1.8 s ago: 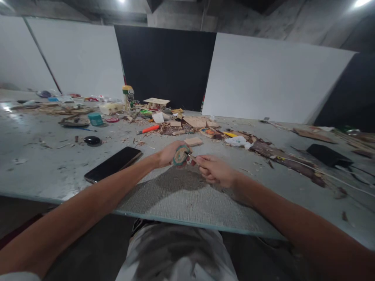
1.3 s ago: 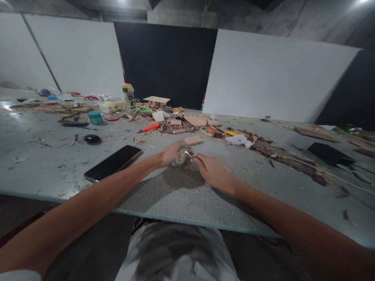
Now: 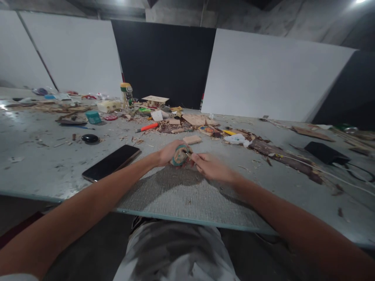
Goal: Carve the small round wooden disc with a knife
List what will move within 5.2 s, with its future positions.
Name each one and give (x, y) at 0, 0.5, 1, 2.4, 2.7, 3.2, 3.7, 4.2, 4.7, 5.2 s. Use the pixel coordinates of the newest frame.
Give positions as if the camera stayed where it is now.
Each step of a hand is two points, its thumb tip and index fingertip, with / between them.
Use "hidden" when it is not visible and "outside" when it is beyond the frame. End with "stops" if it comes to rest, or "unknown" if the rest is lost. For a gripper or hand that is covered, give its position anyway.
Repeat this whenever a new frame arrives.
round wooden disc with teal rim: (180, 155) (178, 154) (181, 150) (182, 152) (181, 149) (181, 147) (181, 148) stops
small wooden-handled carving knife: (192, 156) (196, 154) (198, 154) (192, 161) (194, 158) (199, 150) stops
left hand: (188, 145)/(192, 158) (182, 144)/(193, 152) (182, 139)/(190, 146) (184, 142)/(192, 146) (181, 137)/(193, 145) (181, 132)/(193, 141) (182, 135)/(195, 145) (182, 136)/(192, 145) (182, 141)/(194, 147) (183, 136)/(194, 145)
right hand: (191, 154)/(192, 168) (197, 158)/(197, 161) (198, 156)/(197, 160) (192, 163)/(191, 170) (194, 161)/(194, 168) (200, 153)/(203, 162) (199, 155)/(200, 162) stops

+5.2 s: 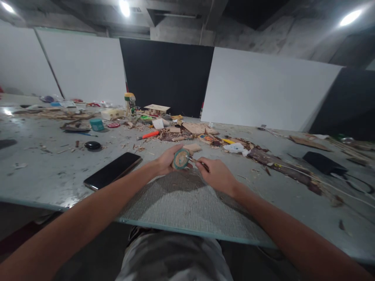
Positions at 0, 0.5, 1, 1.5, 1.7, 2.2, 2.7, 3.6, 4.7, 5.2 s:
left hand: (183, 145)/(194, 154) (185, 148)/(195, 154) (186, 150)/(194, 156) (185, 149)/(194, 157) (184, 149)/(194, 157) (185, 150)/(192, 157) (190, 156)/(190, 161) (185, 148)/(190, 162) (188, 155)/(190, 164) (189, 156)/(189, 164)

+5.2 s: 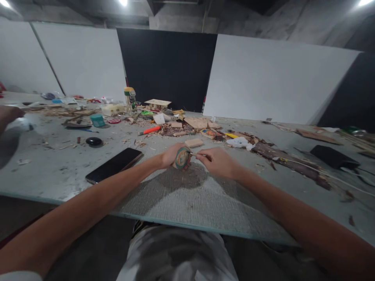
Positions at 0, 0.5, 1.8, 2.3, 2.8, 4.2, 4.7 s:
round wooden disc with teal rim: (182, 158) (182, 158) (181, 157) (181, 158) (184, 158) (185, 149) (184, 150)
small wooden-handled carving knife: (198, 155) (199, 157) (201, 154) (198, 157) (197, 159) (194, 159) (191, 160)
left hand: (191, 150)/(191, 159) (189, 146)/(192, 159) (189, 145)/(191, 157) (188, 146)/(192, 157) (189, 144)/(196, 157) (188, 141)/(195, 145) (187, 144)/(192, 146)
right hand: (198, 156)/(203, 166) (198, 158)/(201, 166) (201, 157)/(199, 159) (199, 158)/(199, 165) (197, 161)/(199, 169) (196, 160)/(201, 172) (193, 162)/(199, 174)

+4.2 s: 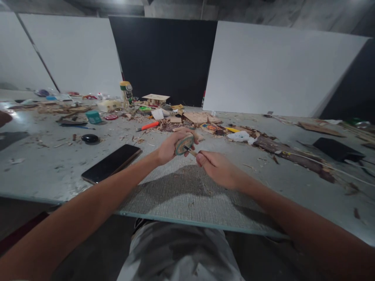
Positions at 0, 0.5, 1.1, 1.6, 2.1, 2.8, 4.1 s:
left hand: (188, 135)/(195, 139) (187, 139)/(192, 140) (184, 137)/(189, 138) (181, 131)/(192, 135) (184, 134)/(193, 138) (186, 136)/(191, 139) (186, 137)/(192, 141)
right hand: (197, 155)/(202, 167) (194, 157)/(199, 169) (192, 154)/(196, 168) (197, 144)/(200, 160) (193, 160)/(194, 170) (195, 159)/(197, 170) (195, 160)/(200, 171)

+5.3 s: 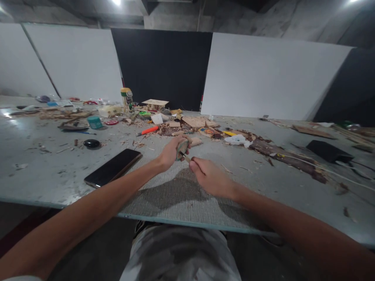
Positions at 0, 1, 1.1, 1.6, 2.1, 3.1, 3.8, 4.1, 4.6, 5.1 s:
small wooden-handled carving knife: (188, 159) (188, 153) (190, 154) (195, 152) (188, 159) (188, 162) (188, 161) stops
left hand: (185, 140)/(189, 142) (180, 132)/(195, 132) (183, 133)/(198, 140) (184, 143)/(194, 145) (176, 134)/(186, 135) (178, 135)/(187, 135) (177, 134)/(186, 134) stops
right hand: (190, 163)/(195, 173) (189, 156)/(192, 168) (191, 156)/(194, 168) (195, 154)/(193, 162) (191, 163)/(195, 172) (188, 165)/(194, 174) (186, 164)/(193, 174) (187, 161)/(192, 177) stops

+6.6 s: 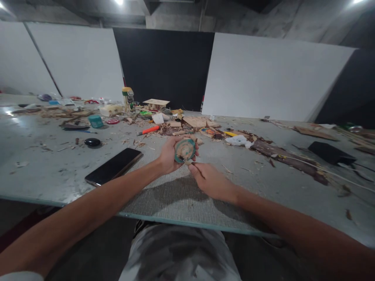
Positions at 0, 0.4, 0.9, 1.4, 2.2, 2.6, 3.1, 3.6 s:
small wooden-handled carving knife: (190, 163) (186, 164) (186, 163) (186, 163) (200, 159) (206, 145) (204, 145) (194, 156)
right hand: (185, 166)/(196, 177) (185, 162)/(194, 178) (185, 162)/(195, 176) (185, 161)/(194, 176) (194, 149)/(197, 159) (192, 152)/(202, 154) (196, 151)/(203, 156) (194, 160)/(193, 165)

